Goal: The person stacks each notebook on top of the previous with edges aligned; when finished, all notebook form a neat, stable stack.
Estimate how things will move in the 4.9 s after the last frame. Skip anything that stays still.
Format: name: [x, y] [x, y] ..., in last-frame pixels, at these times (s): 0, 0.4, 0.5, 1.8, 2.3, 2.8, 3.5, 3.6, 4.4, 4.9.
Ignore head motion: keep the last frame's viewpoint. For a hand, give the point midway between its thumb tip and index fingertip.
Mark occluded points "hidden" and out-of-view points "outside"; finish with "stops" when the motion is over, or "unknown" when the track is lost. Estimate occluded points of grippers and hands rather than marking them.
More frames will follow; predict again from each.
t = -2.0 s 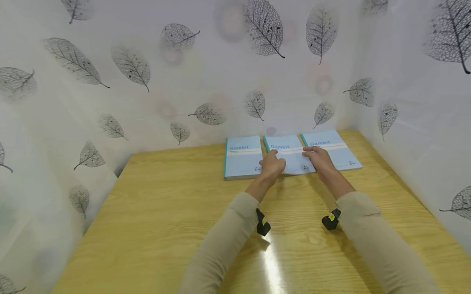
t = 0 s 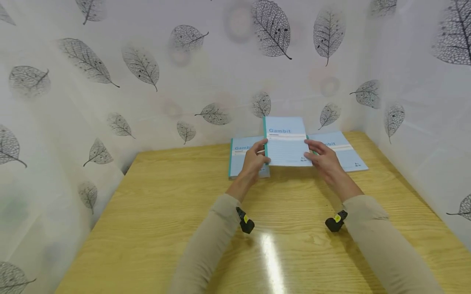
light blue notebook: [287, 141] [279, 141] [276, 142] [249, 151] [249, 153] stops
left hand: [269, 150] [260, 150] [257, 150] [232, 160] [231, 162] stops
right hand: [305, 146] [297, 146] [294, 147] [265, 155] [264, 158] stops

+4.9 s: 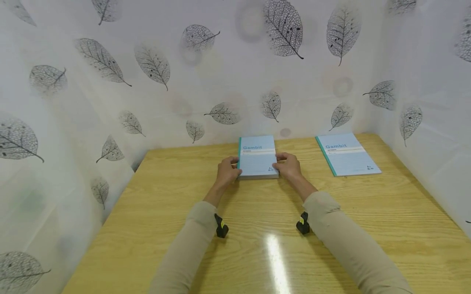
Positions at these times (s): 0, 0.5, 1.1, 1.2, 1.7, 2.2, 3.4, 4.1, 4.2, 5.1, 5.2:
light blue notebook: [347, 153] [347, 153] [347, 153] [347, 153] [347, 153] [347, 153] [347, 154] [347, 156] [346, 157] [339, 161] [339, 161]
left hand: [239, 165] [239, 164] [255, 151] [261, 151] [285, 154] [302, 158] [328, 163] [332, 164] [332, 165] [328, 166] [327, 165]
right hand: [275, 160] [276, 159] [300, 149] [304, 148] [318, 147] [335, 145] [368, 151] [369, 157] [368, 158] [358, 162] [357, 160]

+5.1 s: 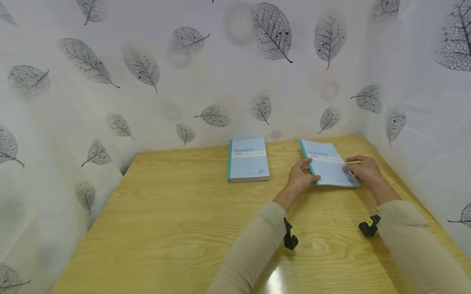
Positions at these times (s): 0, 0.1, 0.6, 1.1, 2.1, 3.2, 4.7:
light blue notebook: [327, 163] [328, 162] [320, 153] [305, 149] [265, 150] [249, 156] [248, 157]
left hand: [317, 168] [316, 167] [306, 158] [289, 154] [248, 157] [232, 163] [231, 166]
right hand: [347, 164] [346, 161] [339, 155] [323, 153] [283, 155] [264, 160] [264, 163]

